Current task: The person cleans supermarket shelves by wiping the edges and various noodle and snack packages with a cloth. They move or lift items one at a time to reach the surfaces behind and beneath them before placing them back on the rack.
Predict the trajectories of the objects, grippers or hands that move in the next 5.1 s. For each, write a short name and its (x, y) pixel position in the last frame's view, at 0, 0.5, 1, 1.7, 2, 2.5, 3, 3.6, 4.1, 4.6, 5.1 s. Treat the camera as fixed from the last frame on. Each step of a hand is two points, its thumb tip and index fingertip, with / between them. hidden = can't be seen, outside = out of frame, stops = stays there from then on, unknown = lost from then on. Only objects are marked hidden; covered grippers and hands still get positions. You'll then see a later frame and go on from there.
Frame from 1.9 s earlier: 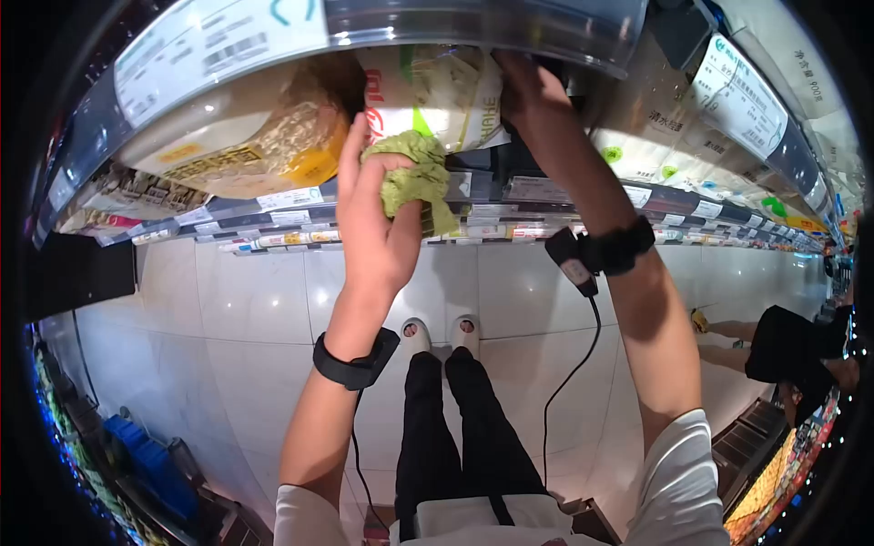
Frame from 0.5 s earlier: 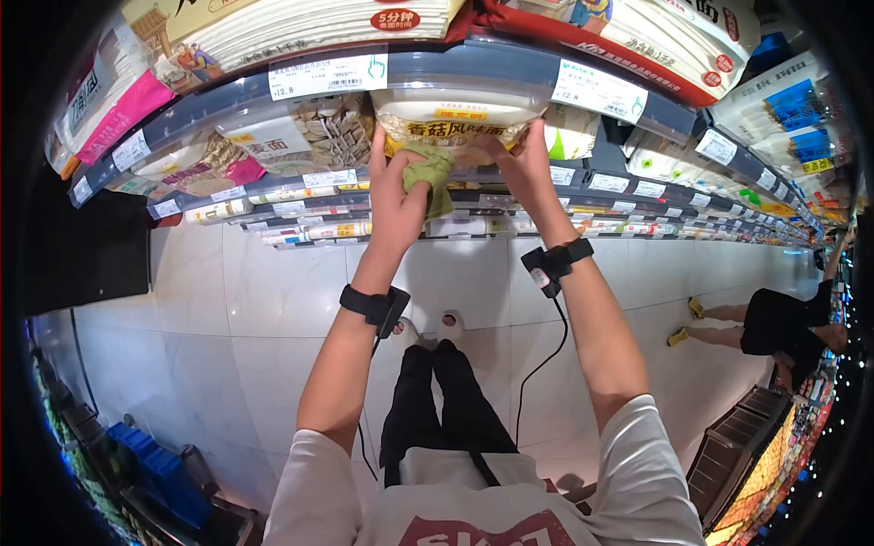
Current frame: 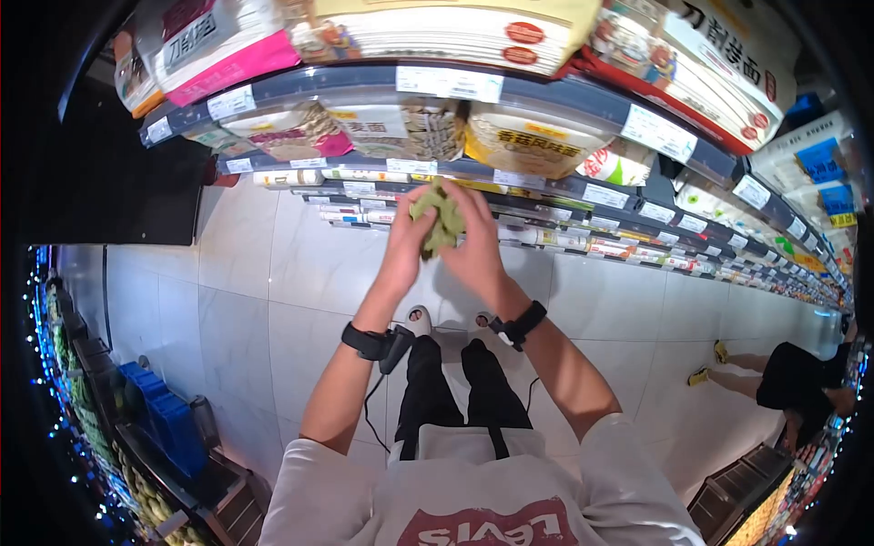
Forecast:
green cleaning cloth: (437, 218) (404, 156) (355, 144) (370, 116) (411, 121) (399, 178) (345, 150) (220, 133) (305, 147) (362, 216) (392, 199)
left hand: (429, 208)/(431, 188) (361, 160)/(340, 130) (347, 172)/(343, 146) (341, 200)/(343, 175) (343, 209)/(346, 188) (291, 217)/(294, 200) (251, 164)/(243, 141) (248, 163)/(246, 129) (259, 174)/(259, 145) (292, 200)/(290, 185) (302, 188)/(293, 182)
right hand: (441, 239)/(442, 186) (415, 168)/(394, 143) (372, 156)/(342, 130) (392, 132)/(367, 98) (430, 134)/(422, 101) (405, 190)/(401, 172) (362, 165)/(340, 140) (223, 144)/(214, 131) (307, 167)/(295, 143) (367, 215)/(366, 208) (394, 205)/(380, 197)

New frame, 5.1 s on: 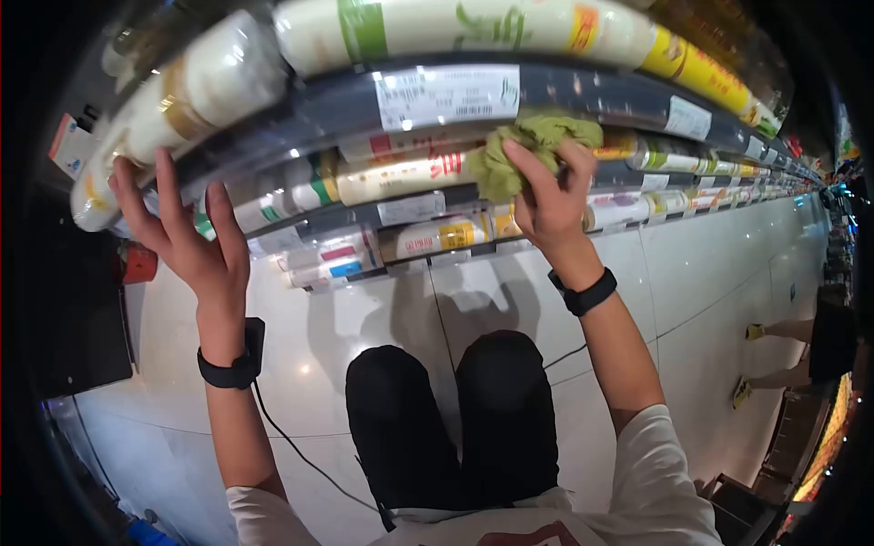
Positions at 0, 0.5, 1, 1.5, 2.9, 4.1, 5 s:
green cleaning cloth: (533, 150) (354, 164) (375, 175) (489, 173) (209, 212) hidden hidden
left hand: (209, 179)/(164, 142) (360, 195)/(348, 163) (357, 198)/(331, 163) (314, 210)/(273, 184) (232, 252)/(205, 234) (330, 257)/(318, 236) (337, 252)/(335, 232)
right hand: (524, 175)/(503, 146) (371, 172)/(361, 169) (391, 205)/(367, 193) (489, 202)/(480, 178) (231, 239)/(211, 223) (500, 211)/(499, 201) (543, 205)/(543, 200)

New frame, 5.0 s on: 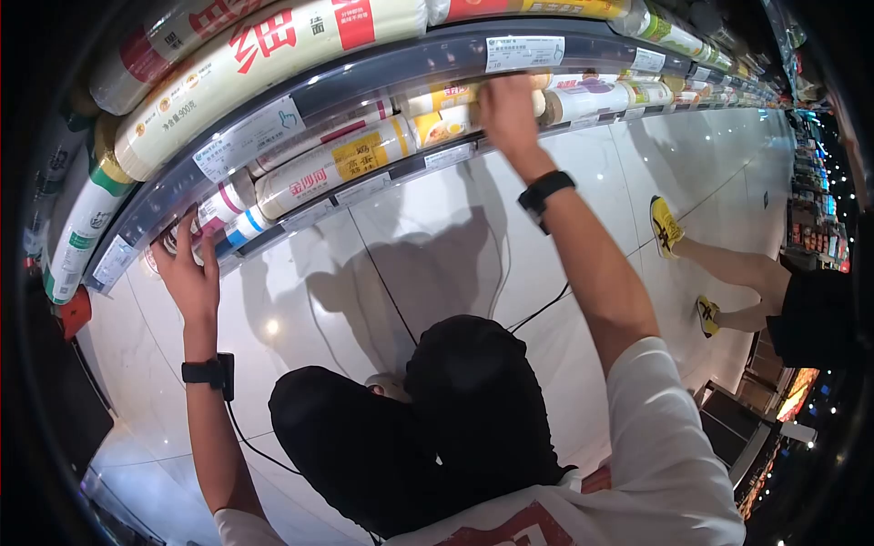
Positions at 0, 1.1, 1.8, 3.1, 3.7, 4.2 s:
green cleaning cloth: hidden (351, 119) (331, 152) (603, 115) (683, 119) (709, 120)
left hand: (201, 232)/(190, 206) (168, 255)/(136, 257) (155, 241)/(142, 237) (622, 136)/(602, 128) (633, 201)/(610, 197) (667, 77)/(648, 65)
right hand: (485, 92)/(484, 85) (344, 136)/(328, 124) (373, 165)/(339, 144) outside (640, 19)/outside (683, 63)/(688, 29)

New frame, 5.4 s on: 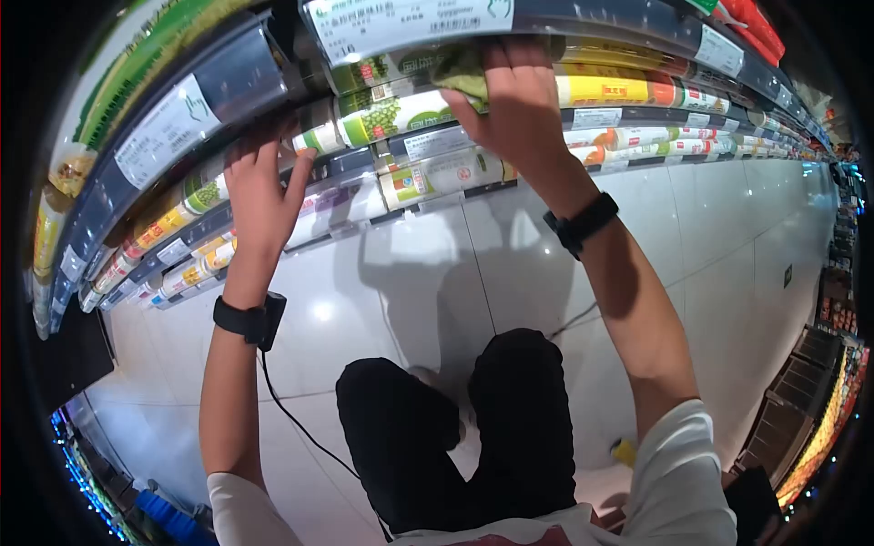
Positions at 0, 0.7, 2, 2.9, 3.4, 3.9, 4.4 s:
green cleaning cloth: (464, 75) (411, 124) (350, 116) (183, 195) (162, 188) (150, 197) (161, 205)
green-patterned noodle roll: (389, 68) (389, 68) (226, 120) hidden hidden hidden hidden
left hand: (309, 152)/(289, 118) (238, 172)/(216, 154) (223, 215)/(197, 193) (160, 252)/(141, 236) (119, 249)/(105, 242) (110, 211)/(101, 199) (100, 232)/(93, 218)
right hand: (460, 91)/(478, 39) (428, 115)/(403, 94) (261, 103)/(255, 66) (137, 197)/(124, 160) (142, 185)/(130, 147) (125, 188)/(113, 149) (134, 192)/(122, 150)

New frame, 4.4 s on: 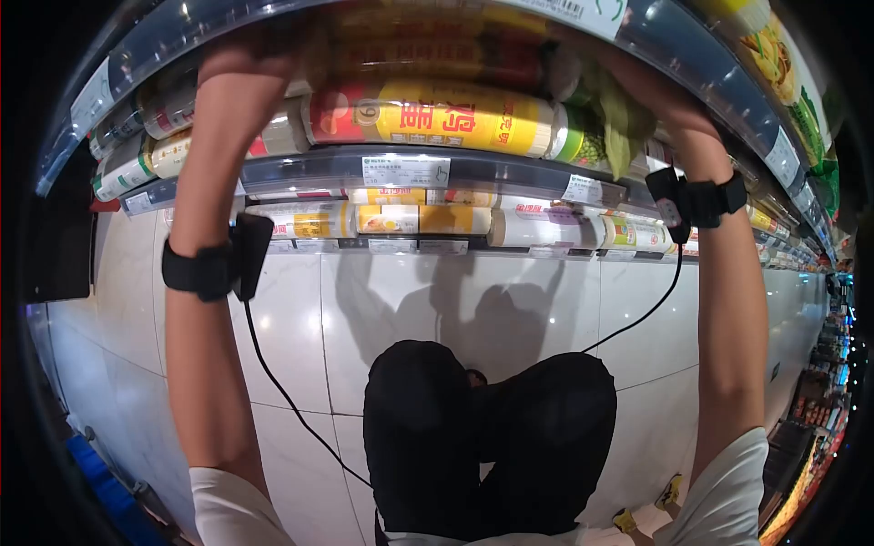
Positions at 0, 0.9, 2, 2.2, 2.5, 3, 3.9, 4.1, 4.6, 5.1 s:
green cleaning cloth: (615, 120) (491, 97) (319, 127) (309, 135) (186, 165) (152, 171) (243, 222) (235, 221) (331, 206) (335, 213)
yellow and red noodle roll: (430, 57) (365, 48) hidden hidden hidden hidden hidden hidden hidden hidden
cream noodle roll with red lettering: (208, 95) (208, 95) (260, 92) (259, 85) (240, 78) hidden hidden hidden hidden hidden
left hand: (305, 39)/(294, 13) (317, 74)/(298, 37) (180, 120)/(148, 112) (159, 145)/(138, 132) (115, 186)/(100, 172) (104, 160)/(98, 145) (158, 197)/(159, 185) (161, 193)/(160, 183) (234, 171)/(238, 159) (243, 183)/(244, 172)
right hand: (564, 56)/outside (372, 40)/outside (234, 111)/(242, 48) (237, 114)/(240, 52) (167, 144)/(166, 83) (119, 131)/(117, 94) (222, 184)/(242, 179) (220, 186)/(231, 177) (327, 163)/(341, 152) (323, 175)/(332, 162)

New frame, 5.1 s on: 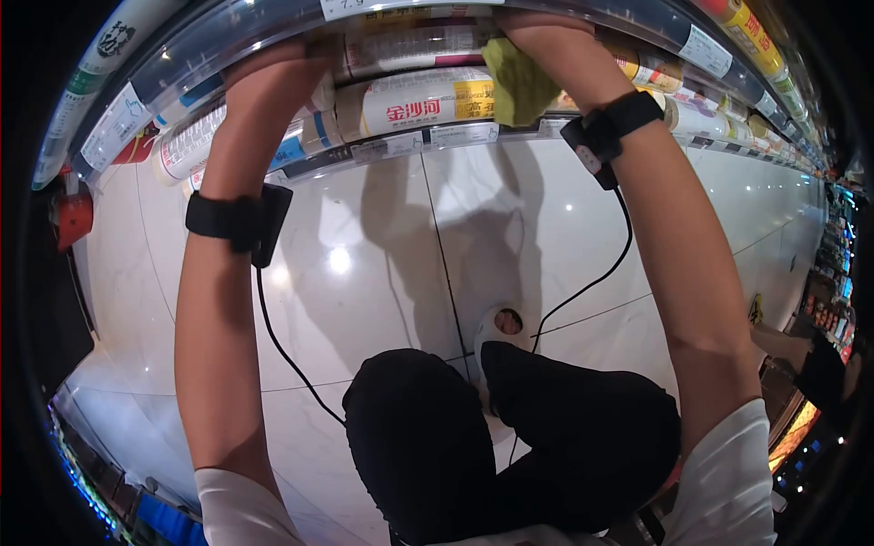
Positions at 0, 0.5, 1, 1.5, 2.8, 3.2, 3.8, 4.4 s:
green cleaning cloth: (519, 82) (517, 87) (523, 114) (519, 112) (555, 122) (568, 125) (604, 115) (685, 138)
white noodle roll with yellow label: hidden (402, 22) (407, 37) (406, 44) (439, 70) (473, 63) stops
yellow noodle roll with red logo: hidden hidden (613, 62) (613, 62) (613, 62) (603, 59) (591, 57) (621, 65)
left hand: (330, 50)/(319, 40) (341, 50)/(334, 40) (367, 85)/(334, 72) (264, 132)/(243, 87) (314, 120)/(305, 55) (319, 46)/(287, 27) (259, 40)/(241, 29) (561, 77)/(557, 29)
right hand: (503, 28)/(506, 15) (465, 48)/(474, 36) (488, 60)/(509, 52) (476, 66)/(493, 22) (559, 90)/(550, 70) (567, 50)/(577, 52) (617, 56)/(619, 52) (655, 92)/(656, 54)

